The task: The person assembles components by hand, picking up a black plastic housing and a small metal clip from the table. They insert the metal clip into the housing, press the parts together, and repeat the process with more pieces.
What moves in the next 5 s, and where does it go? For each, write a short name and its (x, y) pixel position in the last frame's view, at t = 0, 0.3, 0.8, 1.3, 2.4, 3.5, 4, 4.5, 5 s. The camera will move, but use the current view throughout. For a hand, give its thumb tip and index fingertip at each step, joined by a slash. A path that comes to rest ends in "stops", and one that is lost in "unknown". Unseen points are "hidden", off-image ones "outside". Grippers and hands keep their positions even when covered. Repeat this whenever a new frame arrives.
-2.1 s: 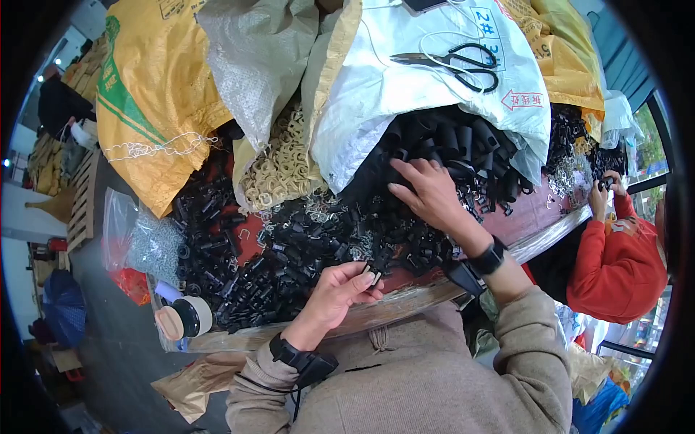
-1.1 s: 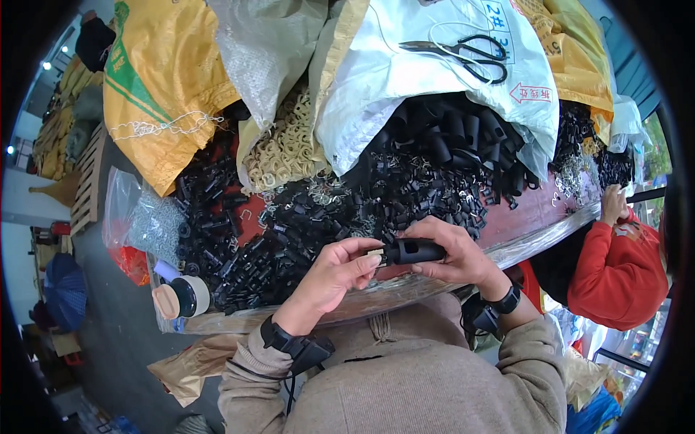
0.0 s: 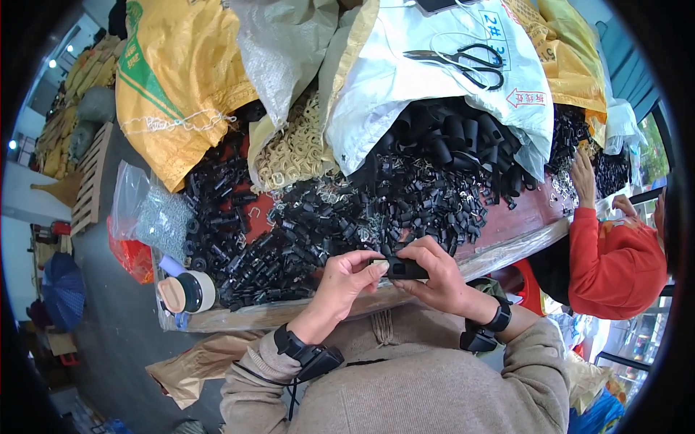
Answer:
black cylindrical plastic housing: (408, 268) (408, 259) (409, 270) (434, 272) hidden hidden hidden hidden hidden
slim black plastic insert: hidden hidden hidden hidden (271, 237) (334, 233) (339, 231) stops
left hand: (384, 266)/(384, 258) (394, 260)/(390, 246) (398, 275)/(380, 221) (382, 279)/(367, 240) (271, 244)/(272, 225) (351, 241)/(346, 227) (359, 232)/(357, 225) (363, 237)/(358, 231) (364, 232)/(360, 226)
right hand: (401, 285)/(403, 254) (403, 272)/(406, 241) (407, 302)/(390, 240) (427, 288)/(421, 253) (411, 240)/(411, 236) (374, 228)/(375, 228) (363, 230)/(359, 225) (370, 231)/(368, 224) (367, 226)/(365, 224)

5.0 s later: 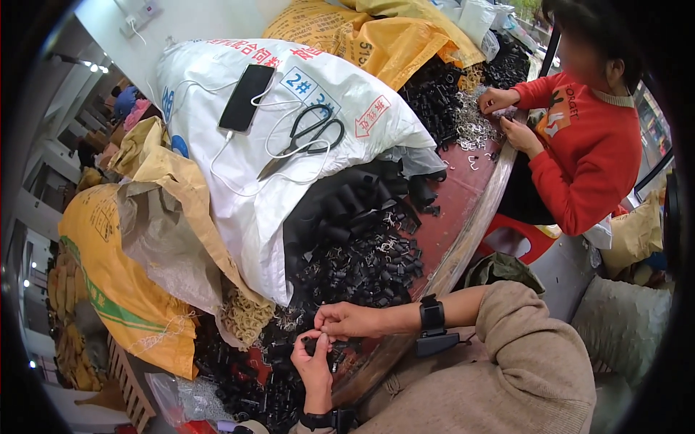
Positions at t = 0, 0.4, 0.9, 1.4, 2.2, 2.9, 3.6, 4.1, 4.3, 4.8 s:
slim black plastic insert: (311, 345) (313, 351) (321, 345) (341, 334) (348, 344) (308, 368) (309, 347) (319, 357) (319, 361) (325, 352)
small metal clip: hidden hidden hidden hidden hidden hidden (313, 331) (329, 352) (328, 358) (337, 354)
left hand: (325, 335)/(320, 332) (327, 340)/(324, 338) (331, 335)/(331, 335) (333, 339)/(339, 326) (352, 349)/(359, 338) (304, 376)/(307, 367) (307, 358)/(308, 346) (314, 368)/(315, 354) (314, 373)/(316, 358) (318, 364)/(324, 350)
right hand: (323, 330)/(321, 329) (327, 336)/(327, 337) (342, 337)/(345, 336) (352, 335)/(349, 332) (360, 350)/(357, 348) (296, 321)/(295, 315) (313, 325)/(318, 328) (325, 345)/(331, 347) (327, 354)/(330, 355) (334, 351)/(337, 350)

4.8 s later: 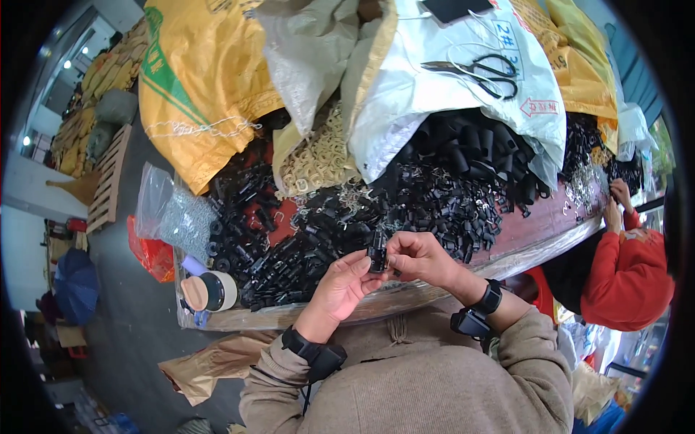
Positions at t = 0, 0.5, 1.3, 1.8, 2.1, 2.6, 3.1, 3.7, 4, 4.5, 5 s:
slim black plastic insert: (378, 253) (391, 240) (374, 249) (396, 245) (387, 250) (381, 257) (399, 253) (392, 260) (328, 252) (329, 245) (356, 238)
small metal clip: (388, 264) (400, 250) hidden hidden hidden hidden hidden hidden hidden hidden hidden
left hand: (364, 260)/(377, 251) (379, 248)/(389, 244) (363, 255)/(374, 247) (387, 252)/(397, 243) (377, 258)/(386, 247) (369, 261)/(377, 253) (387, 259)/(395, 255) (379, 271)/(386, 263) (324, 260)/(332, 255) (320, 251)/(327, 248) (348, 243)/(352, 241)
right hand: (389, 258)/(389, 260) (404, 245)/(402, 249) (392, 248)/(396, 251) (410, 243)/(408, 246) (409, 251)/(409, 258) (400, 251)/(406, 258) (408, 258)/(412, 255) (399, 274)/(406, 266) (364, 247)/(370, 236) (351, 217)/(354, 209) (439, 196)/(440, 187)

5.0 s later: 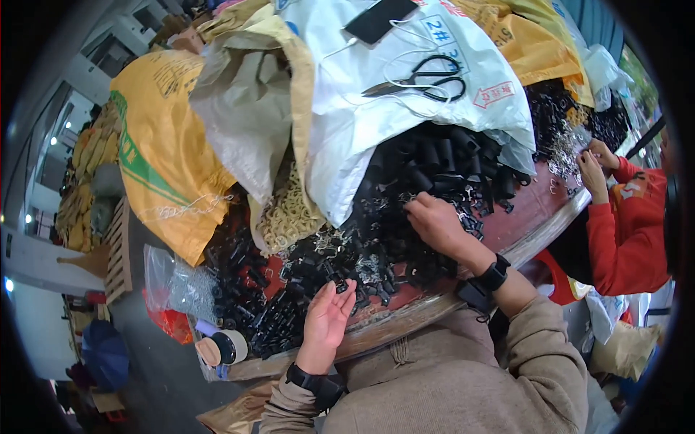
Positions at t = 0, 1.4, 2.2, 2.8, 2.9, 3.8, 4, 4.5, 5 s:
slim black plastic insert: (338, 280) (343, 282) (363, 264) hidden hidden (362, 278) (361, 279) (368, 267) (392, 270)
small metal clip: hidden hidden hidden hidden hidden hidden hidden (443, 216) (414, 265)
left hand: (331, 287)/(335, 284) (335, 289)/(339, 284) (356, 271)/(364, 265) unknown
right hand: (410, 220)/(409, 211) (427, 211)/(424, 203) (444, 221)/(435, 210) (426, 211)/(430, 206) (428, 211)/(431, 207) (440, 221)/(441, 212) (440, 223)/(443, 216) (445, 214)/(444, 218) (416, 260)/(410, 255)

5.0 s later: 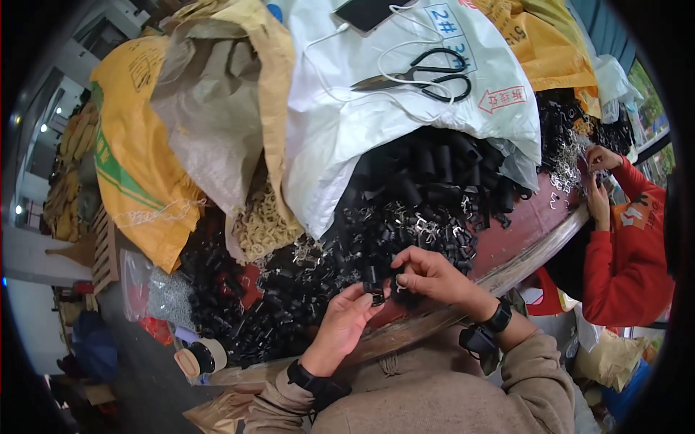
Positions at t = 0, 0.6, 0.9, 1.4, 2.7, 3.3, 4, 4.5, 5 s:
slim black plastic insert: (375, 286) (337, 300) (324, 303) (294, 317) (387, 282) (397, 288) (402, 286) (395, 285) (385, 287)
cream plastic clip: hidden hidden hidden hidden hidden (414, 296) (404, 293) (394, 289) (388, 293)
left hand: (368, 295)/(376, 283) (331, 309)/(340, 298) (314, 313)/(321, 302) (287, 327)/(294, 317) (379, 294)/(387, 282) (389, 297)/(395, 286) (397, 293)/(403, 287) (386, 292)/(393, 283) (380, 299)/(383, 286)
right hand: (401, 277)/(396, 270) (405, 249)/(404, 239) (381, 279)/(376, 271) (301, 251)/(295, 243) (399, 288)/(395, 288) (423, 292)/(420, 290) (409, 289)/(408, 289) (480, 227)/(479, 219) (404, 296)/(397, 279)

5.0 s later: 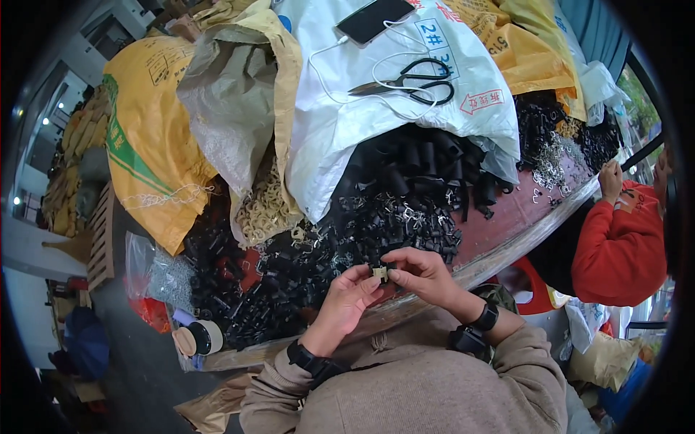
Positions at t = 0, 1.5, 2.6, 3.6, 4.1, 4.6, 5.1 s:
black cylindrical plastic housing: (488, 190) (485, 193) (411, 263) (392, 278) (408, 301) (418, 285) (414, 291)
left hand: (372, 278)/(375, 267) (379, 272)/(381, 261) (382, 269)/(383, 261) (379, 286)/(367, 249) (389, 304)/(375, 258) (400, 290)/(395, 257) (395, 293)/(391, 263)
right hand: (394, 273)/(387, 259) (482, 206)/(493, 196) (421, 277)/(419, 254) (395, 298)/(385, 259) (419, 333)/(374, 274) (418, 306)/(398, 259) (416, 311)/(397, 274)

